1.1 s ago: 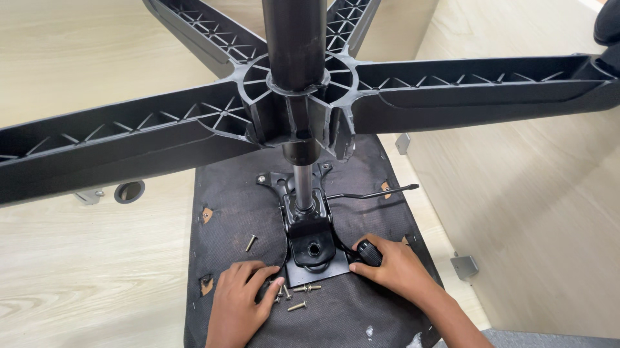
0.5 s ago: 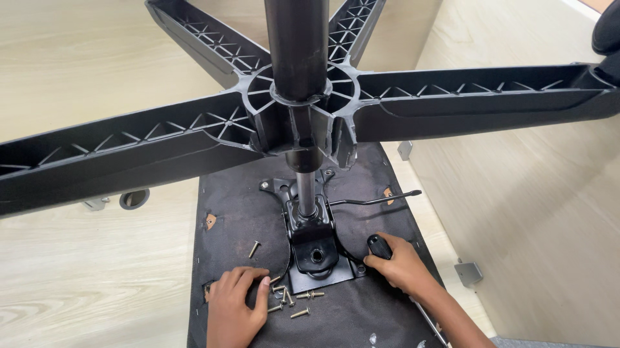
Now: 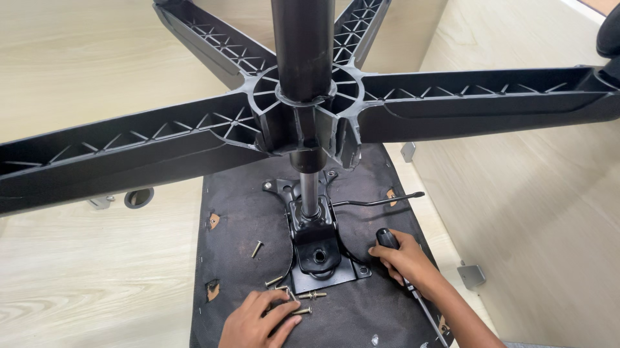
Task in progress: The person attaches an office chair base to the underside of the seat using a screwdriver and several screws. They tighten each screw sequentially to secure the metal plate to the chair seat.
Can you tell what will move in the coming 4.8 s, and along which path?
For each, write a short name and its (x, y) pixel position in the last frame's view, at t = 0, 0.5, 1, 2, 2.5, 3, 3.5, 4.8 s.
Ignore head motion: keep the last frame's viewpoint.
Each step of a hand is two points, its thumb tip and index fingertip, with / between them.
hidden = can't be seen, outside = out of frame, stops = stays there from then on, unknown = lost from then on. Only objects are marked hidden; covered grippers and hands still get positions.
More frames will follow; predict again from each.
black-handled screwdriver: (407, 282) (407, 281) (406, 283) (355, 310) (387, 294) (420, 292) (410, 290) (415, 296)
silver screw: (319, 295) (319, 295) (320, 296) (320, 295) (349, 276) (374, 271) (365, 268) (368, 268)
left hand: (300, 322)/(293, 305) (316, 318)/(312, 296) (318, 304)/(312, 294) (319, 311)/(314, 297) (320, 310)/(308, 286) (319, 305)/(308, 285) (316, 303)/(308, 285) (284, 279)/(283, 265)
right hand: (371, 250)/(383, 255) (371, 247)/(382, 253) (363, 258)/(370, 248) (320, 308)/(326, 298) (351, 280)/(353, 271) (376, 274)/(380, 274) (365, 271)/(369, 271) (370, 269)/(372, 268)

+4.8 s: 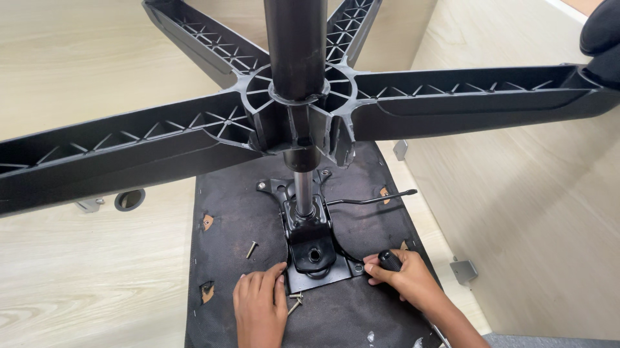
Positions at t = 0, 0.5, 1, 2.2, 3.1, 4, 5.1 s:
black-handled screwdriver: (411, 292) (412, 294) (401, 288) (391, 244) (420, 242) stops
left hand: (281, 278)/(280, 264) (274, 281)/(275, 275) (275, 279)/(272, 272) (276, 280)/(277, 274) (277, 281)/(278, 275) (278, 281)/(281, 277) (383, 285)/(374, 264)
right hand: (366, 266)/(368, 265) (366, 272)/(365, 271) (357, 275)/(360, 272) (378, 212)/(384, 190) (421, 233)/(407, 240) (435, 236)/(413, 242) (432, 233)/(412, 239)

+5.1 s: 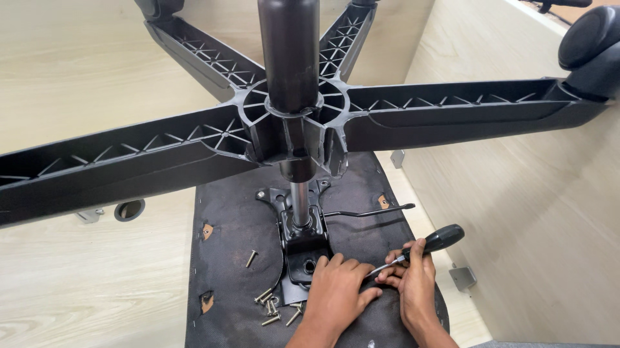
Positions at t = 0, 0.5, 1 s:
left hand: (377, 293)/(369, 271) (368, 291)/(353, 280) (367, 283)/(355, 278)

